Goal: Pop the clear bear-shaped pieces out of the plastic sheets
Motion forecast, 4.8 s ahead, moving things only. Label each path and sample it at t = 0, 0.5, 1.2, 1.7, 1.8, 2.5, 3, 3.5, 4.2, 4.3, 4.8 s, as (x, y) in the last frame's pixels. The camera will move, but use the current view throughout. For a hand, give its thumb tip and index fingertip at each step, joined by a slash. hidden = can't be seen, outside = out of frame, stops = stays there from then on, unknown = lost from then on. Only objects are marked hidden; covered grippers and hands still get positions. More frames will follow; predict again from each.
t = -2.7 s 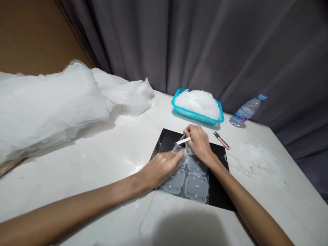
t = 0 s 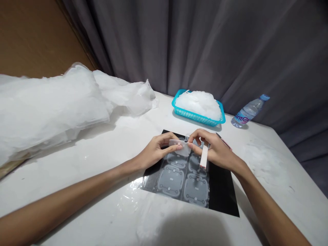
white craft knife: (204, 156) (200, 156) (209, 150) (204, 156) (205, 156) (204, 156) (204, 158) (200, 158) (200, 157) (202, 156) (208, 160)
left hand: (183, 146)/(180, 146) (182, 148)/(182, 149) (183, 146)/(179, 148) (182, 149)/(181, 148) (182, 148)/(180, 148) (179, 146)/(180, 147) (178, 147)/(183, 148) (182, 151)/(181, 153) (180, 151)/(181, 150) (180, 152)/(181, 151) (178, 153)/(183, 148)
right hand: (190, 145)/(191, 146) (183, 144)/(184, 146) (191, 144)/(191, 139) (189, 146)/(190, 148) (191, 148)/(193, 149) (188, 148)/(189, 146) (187, 146)/(190, 148) (185, 148)/(184, 141) (186, 147)/(188, 147) (188, 146)/(190, 146) (191, 147)/(191, 147)

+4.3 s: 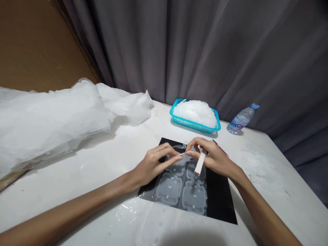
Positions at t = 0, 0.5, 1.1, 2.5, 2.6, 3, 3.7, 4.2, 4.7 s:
white craft knife: (200, 163) (205, 167) (209, 163) (210, 105) (210, 112) (226, 160) (220, 170) (220, 171) (216, 174)
clear bear-shaped piece: (181, 159) (181, 159) (183, 154) (206, 113) hidden hidden hidden hidden hidden
left hand: (179, 159)/(180, 158) (177, 160)/(181, 156) (178, 157)/(175, 155) (183, 178)/(186, 160) (182, 176)/(185, 159) (181, 166)/(182, 158) (195, 196)/(195, 173) (197, 171)/(197, 155) (196, 174)/(195, 155)
right hand: (186, 153)/(188, 154) (189, 155)/(189, 154) (191, 152)/(192, 149) (211, 99)/(211, 102) (211, 102)/(211, 104) (208, 147)/(206, 152) (204, 164)/(202, 164) (203, 167)/(201, 167) (200, 169)/(198, 170)

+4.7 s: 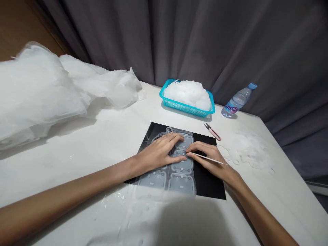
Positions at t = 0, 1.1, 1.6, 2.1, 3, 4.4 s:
white craft knife: (206, 158) (204, 166) (226, 133) (215, 160) (200, 134) (204, 151)
clear bear-shaped piece: (184, 141) (184, 141) (205, 123) (174, 159) (176, 155) (180, 147)
left hand: (186, 159)/(185, 140) (187, 158)/(186, 140) (186, 158)/(182, 132) (180, 143)/(180, 139) (182, 148)/(182, 145) (183, 148)/(178, 151)
right hand: (189, 154)/(187, 155) (189, 157)/(185, 155) (214, 122)/(209, 124) (196, 148)/(181, 150) (195, 129)/(195, 128) (186, 142)/(185, 143)

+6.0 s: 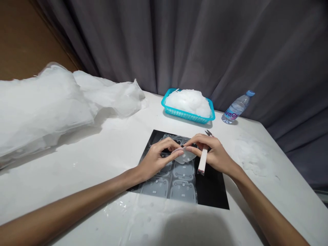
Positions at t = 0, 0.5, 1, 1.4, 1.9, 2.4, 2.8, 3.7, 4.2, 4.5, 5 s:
white craft knife: (203, 161) (209, 158) (211, 154) (209, 157) (209, 158) (229, 102) (223, 104) (216, 176) (211, 177) (208, 181) (213, 180)
clear bear-shaped piece: (184, 155) (184, 152) (185, 148) (185, 151) (185, 156) (205, 100) hidden hidden hidden hidden hidden
left hand: (182, 152)/(182, 153) (181, 150)/(180, 151) (188, 165)/(182, 151) (180, 153)/(179, 156) (180, 156)/(184, 156) (186, 188)/(192, 164) (187, 188)/(190, 160) (187, 179)/(187, 161) stops
right hand: (186, 149)/(183, 149) (190, 146)/(190, 146) (193, 143)/(193, 144) (189, 149)/(187, 142) (188, 148)/(187, 150) (211, 93)/(210, 98) (217, 90)/(205, 101) (195, 172)/(194, 173) (190, 172)/(188, 173) stops

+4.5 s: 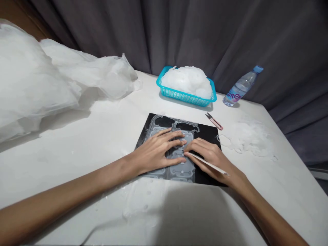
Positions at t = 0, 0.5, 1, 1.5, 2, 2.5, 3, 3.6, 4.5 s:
white craft knife: (206, 163) (211, 161) (210, 171) (230, 143) (199, 148) (199, 140) (216, 140) (209, 163) (201, 160)
clear bear-shaped piece: (182, 140) (182, 140) (182, 140) (193, 127) (177, 144) (181, 146) (182, 143) (183, 142) (183, 149)
left hand: (185, 161)/(186, 142) (186, 161)/(186, 143) (185, 160)/(185, 129) (178, 133)/(180, 139) (182, 139)/(180, 137) (182, 149)/(182, 152) (183, 136)/(182, 142) (181, 137)/(186, 139) (184, 143)/(183, 145)
right hand: (189, 154)/(185, 157) (190, 155)/(187, 156) (188, 148)/(181, 145) (202, 131)/(196, 130) (190, 131)/(183, 136) (186, 130)/(186, 136) (201, 126)/(194, 130) (192, 141)/(190, 140) (189, 139)/(184, 134)

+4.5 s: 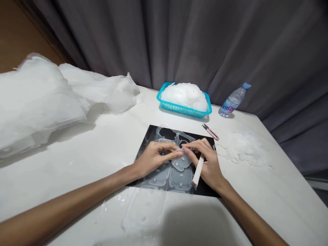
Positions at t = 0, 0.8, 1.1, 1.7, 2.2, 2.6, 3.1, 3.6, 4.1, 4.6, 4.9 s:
white craft knife: (198, 171) (212, 164) (203, 171) (209, 172) (203, 174) (211, 170) (206, 169) (206, 173) (202, 172) (205, 171) (202, 172)
clear bear-shaped piece: (181, 160) (184, 155) (181, 158) (183, 156) (179, 157) (183, 154) (182, 153) (182, 154) (176, 152) (181, 153) (181, 153)
right hand: (187, 151)/(183, 146) (193, 149)/(195, 140) (188, 152)/(187, 153) (192, 152)/(192, 152) (189, 154)/(185, 150) (195, 152)/(191, 147) (192, 150)/(190, 150) (192, 151)/(191, 153) (188, 155)/(190, 158) (190, 151)/(188, 151) (188, 152)/(186, 149)

